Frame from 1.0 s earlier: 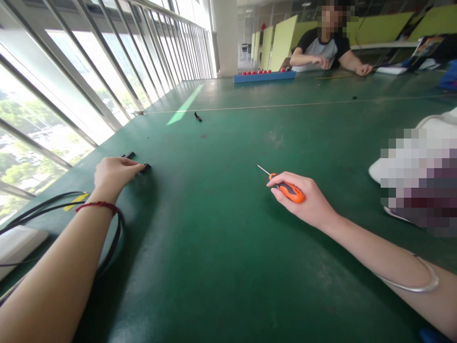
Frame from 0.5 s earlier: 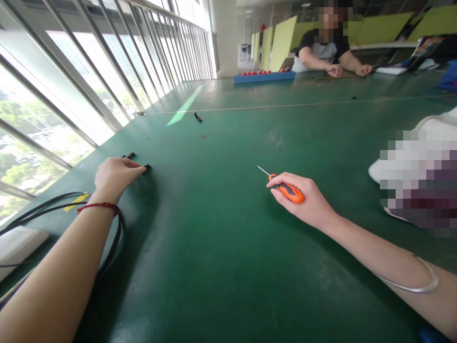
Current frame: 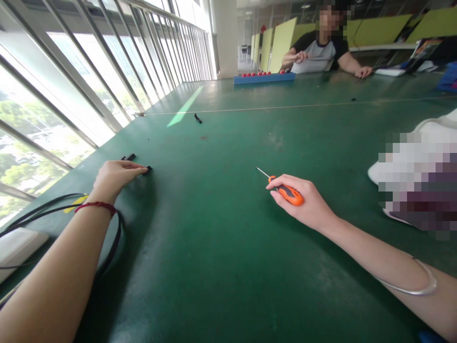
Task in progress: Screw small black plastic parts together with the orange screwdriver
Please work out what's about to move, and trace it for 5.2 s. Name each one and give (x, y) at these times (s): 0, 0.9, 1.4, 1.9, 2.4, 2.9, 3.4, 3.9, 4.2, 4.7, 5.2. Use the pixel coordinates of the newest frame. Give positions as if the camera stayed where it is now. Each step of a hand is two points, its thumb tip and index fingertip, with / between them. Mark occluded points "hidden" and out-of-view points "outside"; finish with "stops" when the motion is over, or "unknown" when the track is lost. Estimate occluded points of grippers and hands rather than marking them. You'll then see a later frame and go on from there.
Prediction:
orange and black screwdriver: (286, 192) (295, 185) (290, 186) (290, 185) (305, 186) (305, 192) (306, 189) (308, 187) (306, 190) (309, 188) (308, 203)
small black plastic part: (148, 170) (257, 176) (269, 185) (272, 188) (248, 175) (246, 177) (246, 179) (248, 180) stops
left hand: (151, 170)/(142, 171) (263, 180)/(263, 176) (275, 191)/(274, 186) (276, 193)/(277, 187) (249, 177)/(253, 174) (248, 179)/(250, 176) (250, 180)/(252, 178) (252, 181)/(254, 179) stops
right hand: (273, 194)/(269, 193) (282, 187)/(286, 175) (278, 188)/(275, 184) (280, 191)/(276, 183) (292, 184)/(291, 181) (290, 190)/(291, 190) (291, 185)/(298, 180) (289, 190)/(303, 172) (289, 191)/(300, 180) (288, 194)/(302, 177) (285, 195)/(293, 182)

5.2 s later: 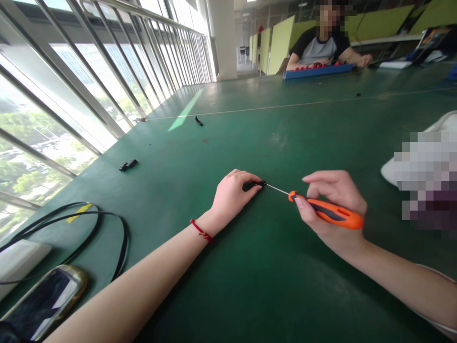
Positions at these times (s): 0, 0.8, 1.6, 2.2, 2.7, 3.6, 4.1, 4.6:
orange and black screwdriver: (321, 209) (318, 211) (322, 206) (317, 191) (320, 207) (319, 203) (322, 204) (322, 206)
right hand: (295, 200)/(304, 185) (290, 203)/(295, 194) (293, 196)/(301, 186) (295, 198)/(307, 179) (292, 198)/(300, 184) (294, 197)/(300, 187) (294, 199)/(306, 180) (294, 196)/(298, 189)

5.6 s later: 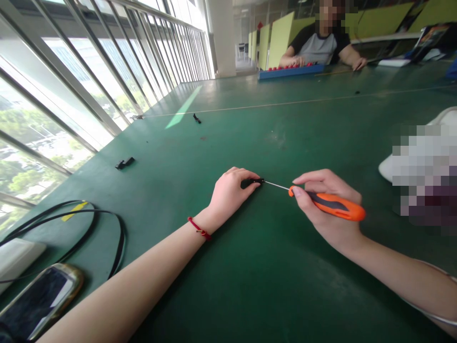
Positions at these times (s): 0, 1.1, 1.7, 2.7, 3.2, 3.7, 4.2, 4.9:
right hand: (292, 191)/(296, 182) (292, 197)/(296, 185) (293, 192)/(291, 185) (295, 193)/(296, 186) (297, 193)/(296, 185) (299, 195)/(302, 181) (301, 194)/(305, 178) (301, 196)/(301, 186)

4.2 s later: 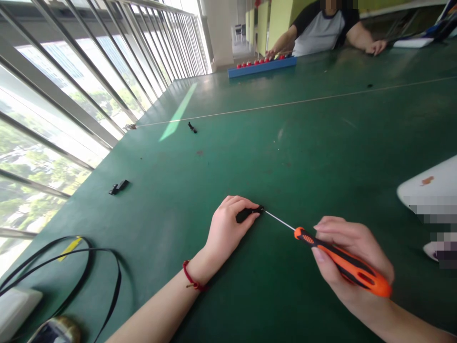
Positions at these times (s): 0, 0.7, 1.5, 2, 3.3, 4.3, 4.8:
orange and black screwdriver: (334, 256) (336, 261) (322, 269) (324, 251) (328, 263) (337, 261) (339, 273)
right hand: (313, 246)/(318, 234) (313, 250)/(313, 243) (310, 261)/(308, 267) (306, 243)/(310, 245) (307, 253)/(307, 255) (308, 253)/(330, 240) (307, 251)/(314, 253)

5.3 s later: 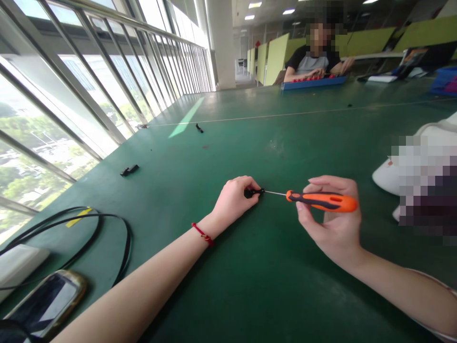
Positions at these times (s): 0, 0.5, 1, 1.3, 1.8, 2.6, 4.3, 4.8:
orange and black screwdriver: (316, 200) (316, 214) (315, 203) (317, 209) (317, 214) (316, 210) hidden hidden
right hand: (295, 204)/(310, 186) (290, 206)/(298, 194) (295, 203)/(307, 187) (295, 203)/(304, 193) (291, 204)/(300, 186) (293, 204)/(301, 192) unknown

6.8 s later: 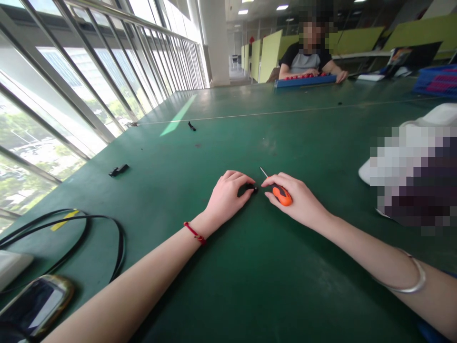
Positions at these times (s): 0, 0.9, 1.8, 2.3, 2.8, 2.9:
right hand: (268, 196)/(263, 191) (263, 193)/(259, 190) (260, 189)/(256, 186) (261, 189)/(257, 186) (262, 190)/(257, 185) (262, 190)/(257, 180)

